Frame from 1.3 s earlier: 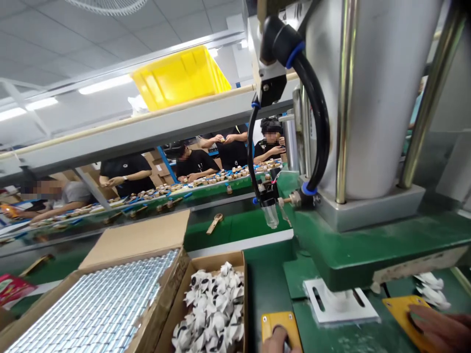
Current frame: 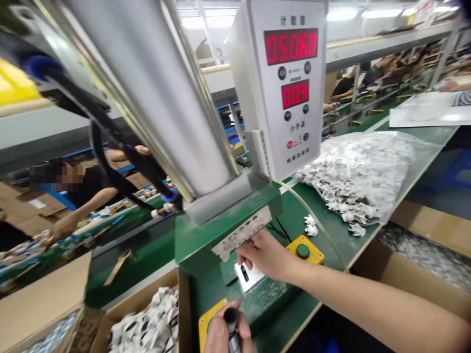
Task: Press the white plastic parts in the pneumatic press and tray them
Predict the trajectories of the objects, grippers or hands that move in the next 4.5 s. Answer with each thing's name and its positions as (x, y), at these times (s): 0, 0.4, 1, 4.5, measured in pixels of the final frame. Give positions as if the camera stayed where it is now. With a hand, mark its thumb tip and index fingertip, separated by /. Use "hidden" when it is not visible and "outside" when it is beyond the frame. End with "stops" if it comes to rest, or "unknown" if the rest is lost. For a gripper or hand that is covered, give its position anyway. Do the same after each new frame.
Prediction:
right hand: (234, 245)/(240, 253) (233, 247)/(238, 248) (344, 225)/(330, 226) unknown

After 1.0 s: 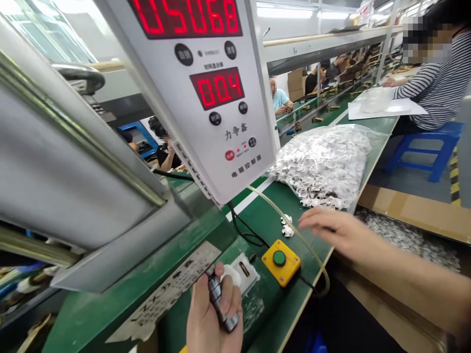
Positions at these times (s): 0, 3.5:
left hand: (205, 274)/(215, 277) outside

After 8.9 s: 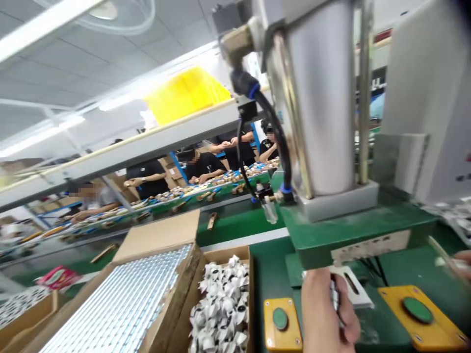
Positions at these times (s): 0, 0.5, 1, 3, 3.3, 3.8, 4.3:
stack of metal rings: (335, 297) (322, 321) (306, 350) (282, 338) (318, 349) (301, 352) (295, 312)
white plastic part: hidden hidden (380, 292) (333, 267) (336, 261) (259, 275) hidden

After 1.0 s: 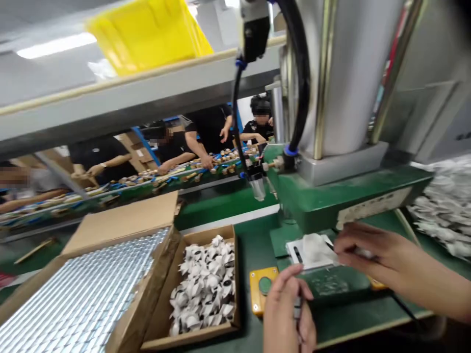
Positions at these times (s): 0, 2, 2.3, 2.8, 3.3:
stack of metal rings: (297, 310) (274, 304) (308, 307) (289, 313) (285, 279)
white plastic part: (361, 253) (317, 238) (321, 232) (248, 251) hidden
left hand: (299, 278)/(308, 272) (267, 270)/(280, 274) (303, 269)/(306, 261) (294, 304)/(298, 305) (283, 254)/(291, 254)
right hand: (343, 258)/(343, 266) (377, 261)/(368, 255) (323, 228)/(328, 241) (248, 271)/(241, 256) (319, 338)/(303, 347)

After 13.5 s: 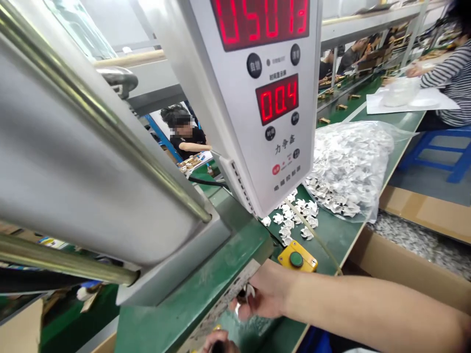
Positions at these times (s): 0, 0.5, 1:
right hand: (226, 268)/(223, 286) (318, 224)/(311, 227) (318, 225)/(315, 218)

